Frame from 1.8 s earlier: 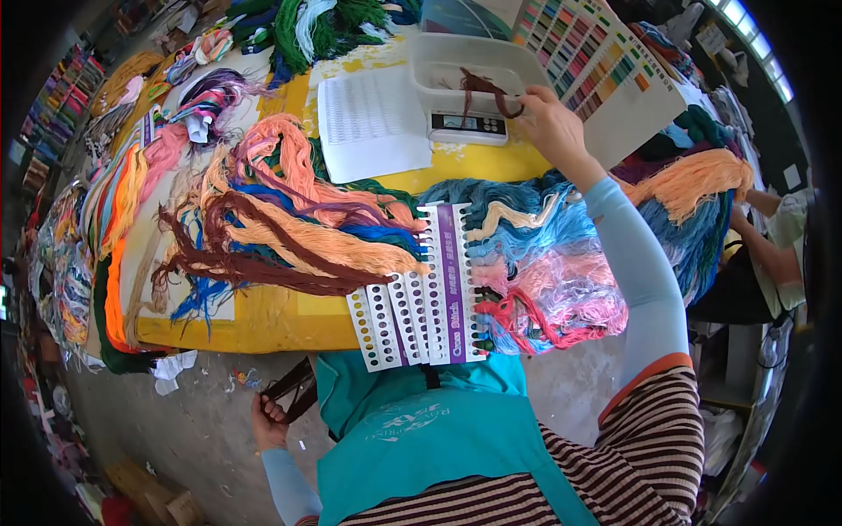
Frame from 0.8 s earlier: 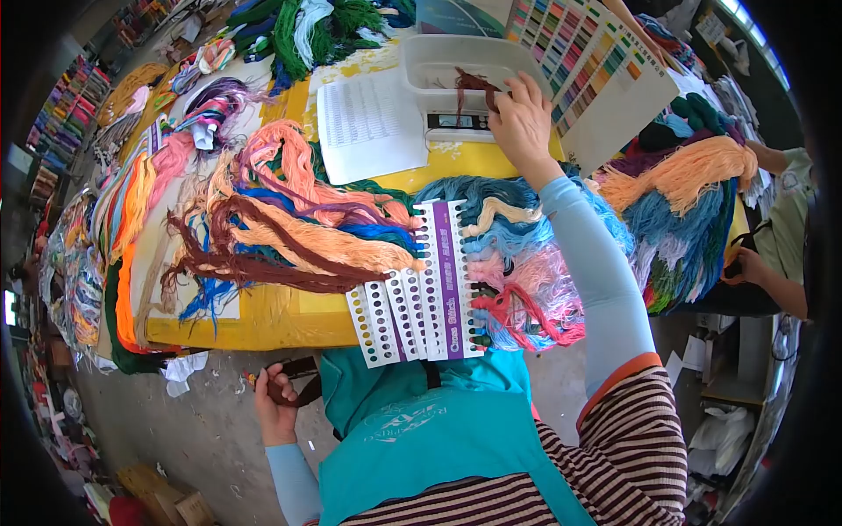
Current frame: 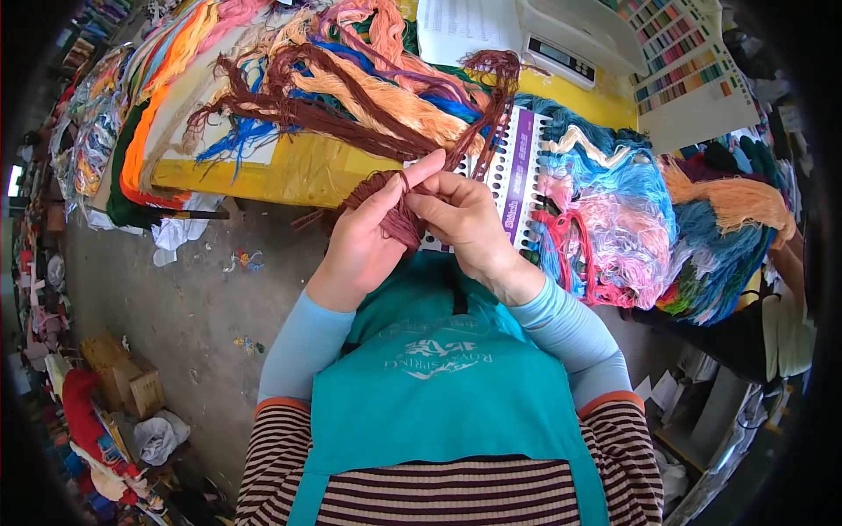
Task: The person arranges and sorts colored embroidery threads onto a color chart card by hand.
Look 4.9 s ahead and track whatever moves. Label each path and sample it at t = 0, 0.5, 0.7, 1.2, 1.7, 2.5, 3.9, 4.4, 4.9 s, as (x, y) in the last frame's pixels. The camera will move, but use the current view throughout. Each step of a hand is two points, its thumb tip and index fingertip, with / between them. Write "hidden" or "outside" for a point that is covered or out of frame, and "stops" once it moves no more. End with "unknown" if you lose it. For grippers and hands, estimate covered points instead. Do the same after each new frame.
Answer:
large brown thread skein: (384, 206) (386, 213) (386, 214) (375, 209) (247, 251) (378, 188) (417, 183) (425, 171) (434, 156)
small brown thread bundle: (492, 105) (494, 111) (494, 111) (497, 109) (678, 148) (602, 161) (617, 195) stops
left hand: (392, 173)/(436, 157) (397, 182)/(437, 167) (403, 187)/(439, 169) (404, 194)/(428, 190) (148, 245)/(149, 245) (452, 196)/(478, 167) (475, 179)/(462, 146) (480, 168)/(478, 160) (483, 155)/(487, 161)
right hand: (411, 199)/(408, 196) (416, 206)/(414, 200) (421, 207)/(423, 208) (432, 210)/(431, 206) unknown

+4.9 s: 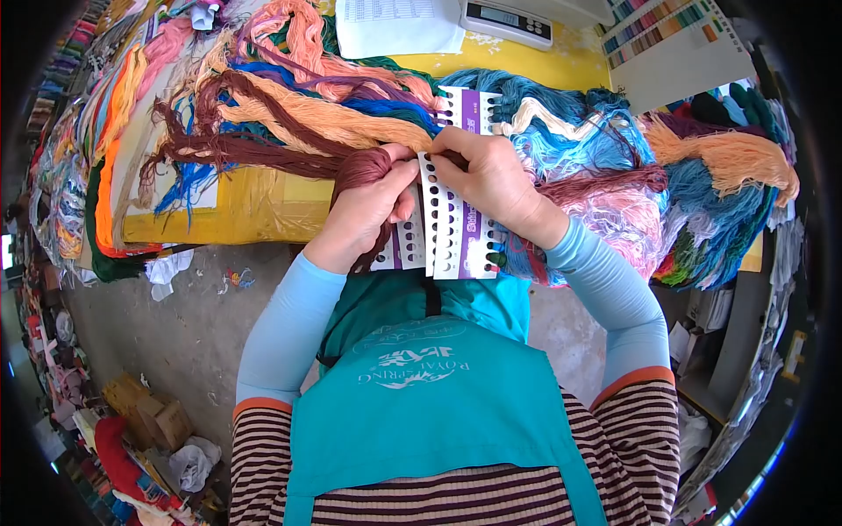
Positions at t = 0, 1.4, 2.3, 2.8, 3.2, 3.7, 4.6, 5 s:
large brown thread skein: (360, 175) (346, 186) (329, 201) (256, 218) (310, 200) (300, 184) (182, 168) (269, 233)
small brown thread bundle: (589, 183) (582, 179) (399, 162) (358, 180) (374, 172) (370, 176) (301, 129) (269, 112)
left hand: (415, 162)/(424, 165) (407, 170)/(413, 186) (344, 164)/(363, 160) (296, 208)/(294, 192) (353, 194)/(345, 177) (341, 184)/(338, 180) (159, 112)/(187, 100) (252, 174)/(315, 140)
right hand: (443, 160)/(441, 151) (414, 171)/(432, 147) (414, 162)/(424, 149) (435, 180)/(427, 159) (427, 170)/(423, 161) (434, 173)/(425, 159) (419, 178)/(425, 157) (297, 221)/(292, 207)

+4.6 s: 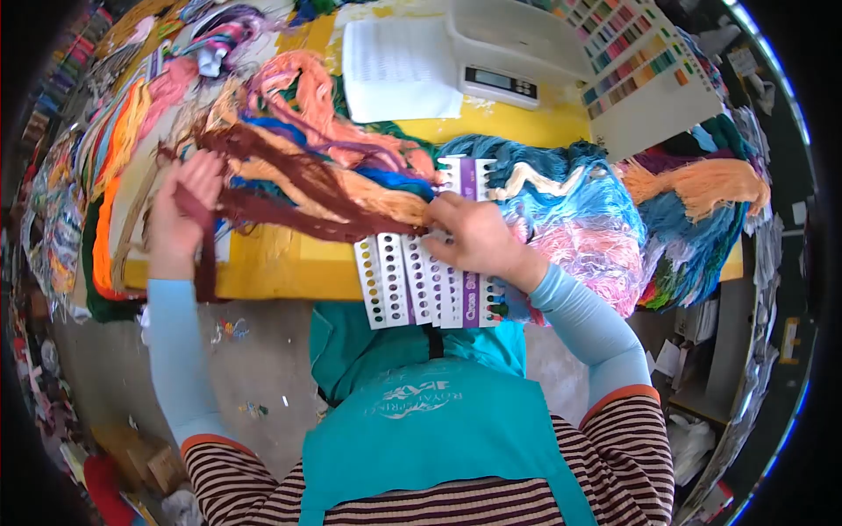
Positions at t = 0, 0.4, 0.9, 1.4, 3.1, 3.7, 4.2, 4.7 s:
large brown thread skein: (197, 221) (310, 296) (311, 284) (304, 290) hidden (267, 361) (262, 342) (336, 299)
small brown thread bundle: (316, 191) (288, 169) stops
small brown thread bundle: hidden hidden hidden (350, 243) hidden (503, 37) (507, 45) (507, 45)
left hand: (175, 160)/(202, 152) (298, 242)/(351, 212) (347, 287)/(345, 242) (321, 305)/(338, 254) unknown
right hand: (431, 240)/(436, 222) (338, 285)/(331, 272) (364, 282)/(365, 276) (368, 275)/(369, 268) unknown

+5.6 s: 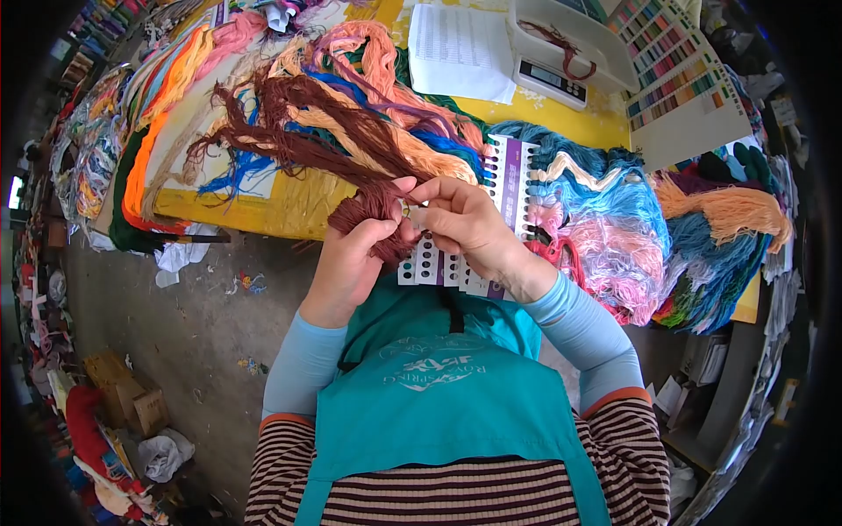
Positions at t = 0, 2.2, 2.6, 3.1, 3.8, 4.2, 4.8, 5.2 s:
large brown thread skein: (371, 217) (276, 341) (284, 305) (290, 308) (291, 303) (301, 260) (407, 229) (408, 231)
small brown thread bundle: (559, 46) (559, 46) (559, 46) (559, 46) (563, 42) (528, 94) (493, 140) (490, 147)
thin brown thread strands: (412, 203) (615, 6) (590, 38) hidden hidden hidden hidden hidden
left hand: (390, 224)/(406, 185) (229, 342)/(232, 346) (240, 310)/(244, 315) (248, 305)/(252, 309) (253, 296)/(258, 301) (325, 261)/(357, 262) (462, 231)/(472, 224) (464, 230)/(469, 224)
right hand: (419, 213)/(415, 203) outside (592, 37)/(590, 38) (627, 78)/(623, 71) (576, 77)/(578, 68) (464, 193)/(448, 201) (484, 229)/(473, 241) (491, 229)/(475, 234)

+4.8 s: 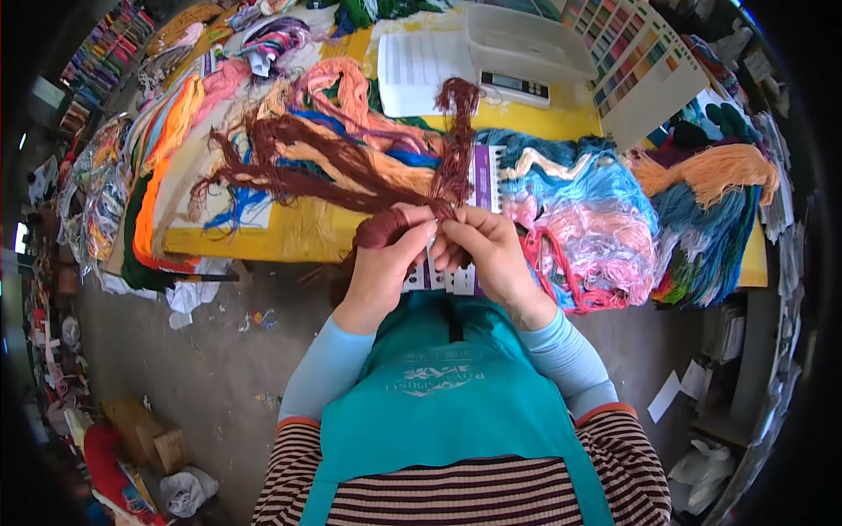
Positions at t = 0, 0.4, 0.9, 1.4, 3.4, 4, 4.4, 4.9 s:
large brown thread skein: (379, 231) (381, 234) (384, 231) (385, 225) (292, 392) (290, 327) (296, 324) (306, 318)
small brown thread bundle: (455, 147) (455, 158) (457, 156) (458, 150) outside (526, 38) (532, 45) (532, 45)
left hand: (427, 227)/(436, 221) (430, 227)/(435, 222) (436, 224)/(444, 222) (431, 216)/(439, 214) (243, 392)/(247, 402) (246, 329)/(251, 331) (258, 317)/(262, 319) (274, 309)/(279, 309)

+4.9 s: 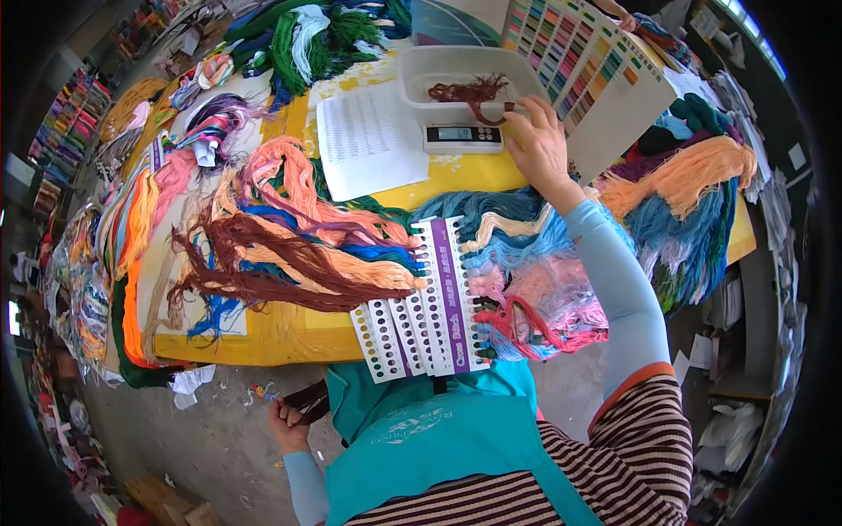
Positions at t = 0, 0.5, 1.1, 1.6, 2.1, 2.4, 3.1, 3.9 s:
large brown thread skein: (304, 402) (302, 398) (280, 426) (356, 374) (368, 342) (366, 333) (389, 298) (374, 296)
small brown thread bundle: (471, 93) (463, 96) (614, 190) (551, 294) (558, 289) (567, 275) (570, 270) (571, 268)
left hand: (273, 399)/(277, 399) (257, 393)/(261, 378) (195, 461)/(163, 385) (413, 356)/(412, 331) (410, 323)/(414, 330) (406, 312)/(413, 305) (433, 282)/(437, 294) (413, 293)/(417, 293)
right hand: (514, 135)/(511, 118) (485, 128)/(487, 123) unknown

